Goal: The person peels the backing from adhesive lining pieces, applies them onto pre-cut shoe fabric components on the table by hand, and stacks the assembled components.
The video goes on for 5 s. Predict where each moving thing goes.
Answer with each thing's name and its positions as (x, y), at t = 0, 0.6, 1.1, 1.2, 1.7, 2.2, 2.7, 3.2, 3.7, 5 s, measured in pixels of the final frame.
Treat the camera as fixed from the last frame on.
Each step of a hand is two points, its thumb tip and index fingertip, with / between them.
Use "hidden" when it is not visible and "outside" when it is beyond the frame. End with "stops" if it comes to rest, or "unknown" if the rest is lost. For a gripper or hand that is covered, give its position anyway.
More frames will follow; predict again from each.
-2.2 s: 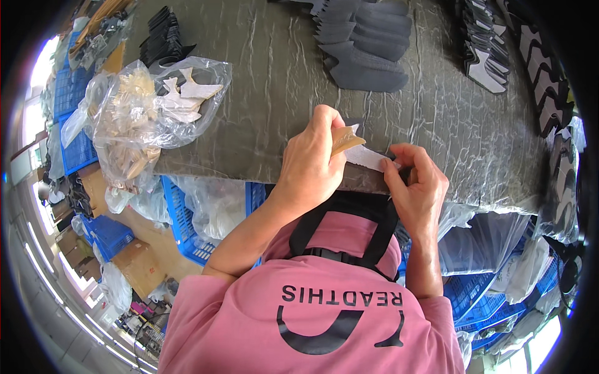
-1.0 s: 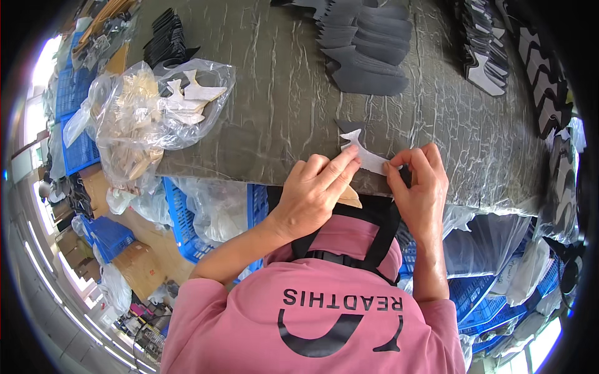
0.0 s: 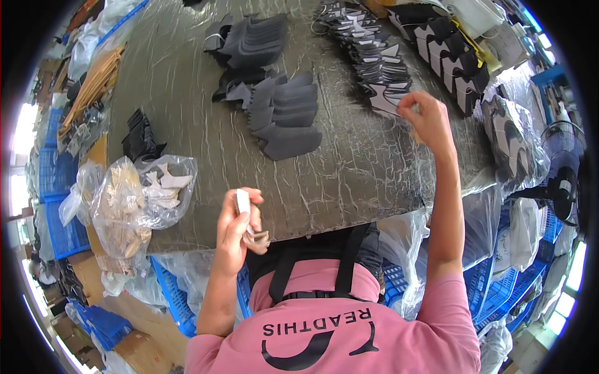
bundle of white adhesive lining pieces: (247, 215) (284, 215) (290, 209) (288, 212) (277, 226) (286, 222) (284, 229) (286, 203) (283, 225) (291, 188)
white lining piece: (384, 103) (372, 98) (381, 102) stops
white lining piece: hidden hidden (306, 208) (305, 207) (294, 178) (292, 182) (308, 213) (316, 176) (332, 192) (306, 197)
dark grey shoe fabric piece: (290, 144) (290, 144) (290, 144) (290, 144) (290, 144) (290, 144) (290, 144) (290, 144) (297, 193) (298, 191)
bunch of tan backing papers: hidden hidden hidden hidden hidden hidden (380, 172) (336, 235) (369, 230) (331, 229)
left hand: (246, 212)/(255, 192) (278, 208)/(292, 200) (299, 210)/(300, 205) (286, 206)/(289, 199) (292, 223)/(295, 207) (296, 225)/(298, 210) (290, 237)/(301, 220) (290, 202)/(299, 180) (277, 219)/(287, 198) (284, 197)/(280, 169)
right hand: (397, 113)/(398, 107) (379, 106)/(374, 87) (319, 193)/(319, 184) (319, 189)/(320, 183) (300, 226)/(307, 218) (302, 228)/(312, 223) (380, 137)/(374, 143) (337, 194)/(331, 180) (352, 193)/(353, 188) (325, 194)/(326, 181)

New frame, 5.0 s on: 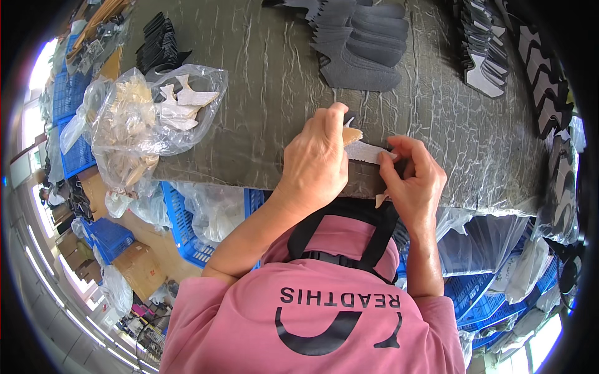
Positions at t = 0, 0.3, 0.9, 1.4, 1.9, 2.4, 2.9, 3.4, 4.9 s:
bundle of white adhesive lining pieces: (350, 136) (323, 161) (348, 165) (316, 149) (319, 170) (343, 151) (299, 167) (334, 171) (337, 164)
white lining piece: (365, 152) (356, 148) (361, 146) (356, 144) (480, 82) stops
dark grey shoe fabric piece: (360, 146) (360, 146) (361, 142) (356, 155) (478, 90) (484, 95) stops
white lining piece: hidden hidden hidden hidden hidden (376, 174) (371, 124) (350, 128) (404, 137)
dark grey shoe fabric piece: (358, 74) (358, 74) (358, 74) (358, 74) (358, 74) (358, 74) (358, 74) (358, 74) (360, 133)
bunch of tan backing papers: (381, 199) (384, 197) (391, 203) (384, 201) (482, 126) (399, 217) (399, 193) (373, 222) (419, 212)
left hand: (335, 143)/(343, 108) (317, 153)/(327, 135) (330, 164)/(348, 143) (303, 156)/(320, 122) (322, 156)/(343, 127) (355, 158)/(358, 145) (318, 164)/(324, 156) (351, 186)/(356, 159) (322, 160)/(341, 139)
right hand: (387, 156)/(393, 141) (389, 157)/(396, 150) (387, 159)/(388, 150) (380, 162)/(387, 148) (491, 97)/(496, 88) (386, 163)/(383, 152) (397, 148)/(404, 145) (348, 189)/(365, 184) (428, 162)/(427, 157)

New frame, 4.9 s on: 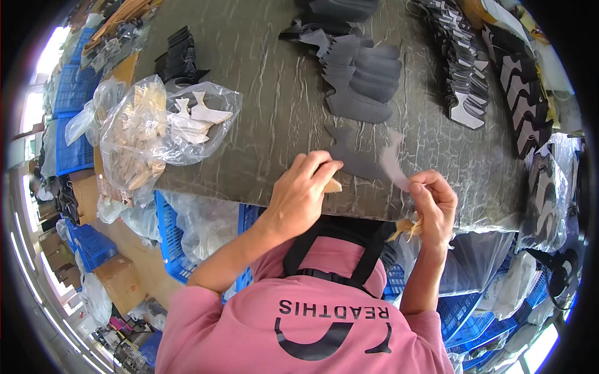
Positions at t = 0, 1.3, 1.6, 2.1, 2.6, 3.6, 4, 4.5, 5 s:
bundle of white adhesive lining pieces: (332, 186) (341, 151) (332, 188) (344, 177) (339, 177) (326, 177) (327, 182) (267, 156) (336, 187)
white lining piece: (392, 162) (355, 167) (351, 164) (354, 163) (345, 165) (464, 118) stops
dark grey shoe fabric piece: (354, 159) (351, 156) (351, 156) (355, 158) (350, 174) (464, 127) stops
white lining piece: hidden hidden hidden hidden hidden (354, 189) (347, 190) (389, 136) (352, 142)
bunch of tan backing papers: (405, 228) (368, 210) (370, 213) (371, 213) (367, 212) (380, 223) (372, 222) (403, 192) (359, 235)
left hand: (319, 183)/(337, 164) (324, 155)/(329, 129) (317, 176)/(333, 162) (322, 175)/(341, 153) (321, 157)/(343, 126) (347, 176)/(341, 178) (343, 185)/(338, 182) (282, 142)/(281, 134) (350, 197)/(352, 180)
right hand: (412, 184)/(412, 180) (374, 173)/(377, 163) (372, 173)/(374, 168) (369, 175)/(373, 164) (369, 175)/(374, 167) (374, 188)/(378, 183) (361, 186)/(366, 177) (410, 159)/(416, 158) (349, 200)/(361, 196)

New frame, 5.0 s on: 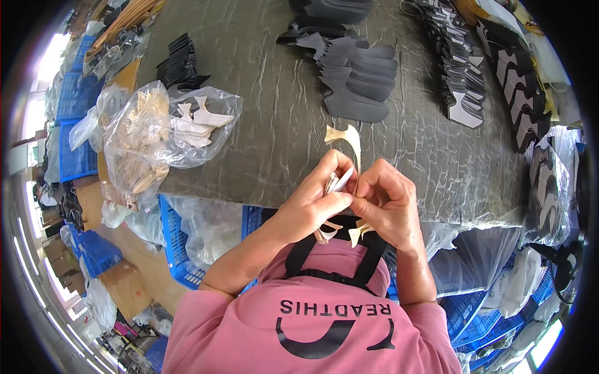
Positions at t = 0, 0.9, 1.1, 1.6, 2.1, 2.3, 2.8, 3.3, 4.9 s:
bundle of white adhesive lining pieces: (335, 185) (326, 175) (339, 181) (339, 178) (318, 174) (320, 167) (313, 164) (332, 155) (337, 186)
white lining piece: (350, 140) (356, 164) (370, 138) (402, 148) (350, 188) (349, 175) (349, 166) (352, 166) (345, 163)
dark grey shoe fabric piece: (355, 106) (355, 106) (355, 106) (361, 153) (358, 163) (358, 163) (358, 163) (358, 163) (348, 158)
bunch of tan backing papers: (359, 232) (366, 244) (364, 229) (408, 224) (393, 235) (391, 230) (387, 220) (376, 219) (379, 219)
left hand: (350, 194)/(351, 178) (331, 191)/(343, 176) (341, 194)/(359, 170) (320, 176)/(344, 153) (334, 177)/(333, 165) (328, 168)/(324, 155) (328, 164)/(323, 135) (327, 161)/(325, 126) (317, 186)/(333, 172)
right hand: (349, 198)/(361, 194) (357, 198)/(358, 175) (366, 185)/(360, 165) (411, 183)/(412, 167) (373, 208)/(373, 192) (381, 182)/(383, 174) (380, 174)/(385, 169) (376, 172)/(381, 158) (374, 170)/(373, 162)

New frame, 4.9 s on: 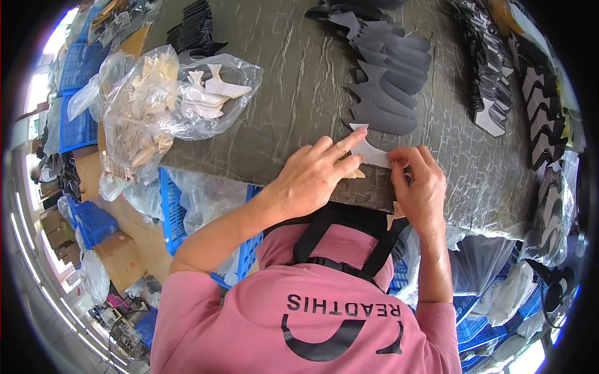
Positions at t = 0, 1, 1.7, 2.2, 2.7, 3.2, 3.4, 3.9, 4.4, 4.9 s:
bundle of white adhesive lining pieces: (356, 174) (346, 164) (335, 177) (357, 172) (347, 188) (355, 174) (358, 141) (337, 162) (354, 145) (362, 146)
white lining piece: (371, 152) (484, 121) stops
dark grey shoe fabric piece: (373, 147) (484, 128) (487, 134) stops
white lining piece: hidden hidden (373, 144) (377, 125) (388, 184) (392, 149) (426, 136) (374, 170) (374, 161) (378, 164)
dark grey shoe fabric piece: (381, 116) (381, 116) (381, 116) (381, 116) (381, 116) (381, 116) (381, 119) (381, 155) stops
bunch of tan backing papers: (395, 214) (475, 170) (400, 214) (382, 231) (450, 186) (389, 223) (422, 217) (393, 235) (390, 213) (388, 209)
left hand: (334, 172)/(352, 159) (357, 162)/(361, 158) (352, 176)/(356, 169) (371, 185)/(377, 164) (351, 205)/(369, 191) (354, 179)/(377, 162) (346, 144)/(368, 126) (350, 163)/(351, 152) (352, 145)/(351, 132) (352, 148)/(358, 124)
right hand: (395, 163)/(396, 155) (485, 135)/(491, 128) (405, 165)/(413, 163) (370, 188)/(384, 185) (457, 151)/(462, 152) (393, 184)/(397, 165) (442, 173)/(441, 167) (393, 193)/(395, 182) (399, 173)/(399, 167) (397, 174)/(402, 161)

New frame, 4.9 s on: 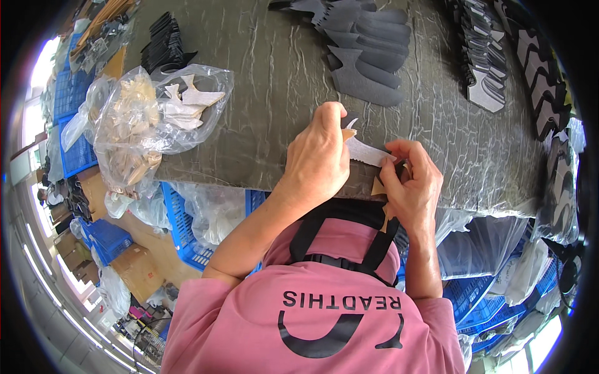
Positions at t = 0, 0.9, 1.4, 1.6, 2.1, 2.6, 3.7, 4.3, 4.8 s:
bundle of white adhesive lining pieces: (347, 135) (334, 181) (347, 151) (341, 155) (319, 169) (299, 136) (330, 182) (344, 140) (335, 170)
white lining piece: (366, 152) (360, 150) (365, 151) (359, 152) (477, 93) (482, 96) stops
dark grey shoe fabric piece: (365, 144) (365, 144) (367, 147) (365, 162) (479, 103) (482, 107) stops
white lining piece: hidden hidden hidden hidden hidden (368, 152) (368, 170) (376, 130) (386, 156)
dark grey shoe fabric piece: (364, 86) (364, 86) (364, 86) (364, 86) (364, 86) (364, 86) (364, 86) (364, 86) (360, 145)
bunch of tan backing papers: (383, 199) (387, 201) (395, 201) (398, 209) (485, 155) (408, 202) (441, 174) (391, 205) (415, 221)
left hand: (337, 138)/(339, 112) (322, 171)/(343, 150) (333, 155)/(357, 124) (328, 144)/(352, 116) (334, 156)/(346, 124) (322, 129)/(323, 129) (334, 197)/(355, 180) (349, 138)/(359, 111) (333, 165)/(346, 143)
right hand: (389, 160)/(393, 146) (389, 161)/(388, 155) (385, 161)/(389, 148) (379, 163)/(387, 154) (491, 107)/(495, 101) (403, 143)/(408, 138) (449, 129)/(455, 136) (402, 157)/(403, 141) (415, 166)/(412, 162)

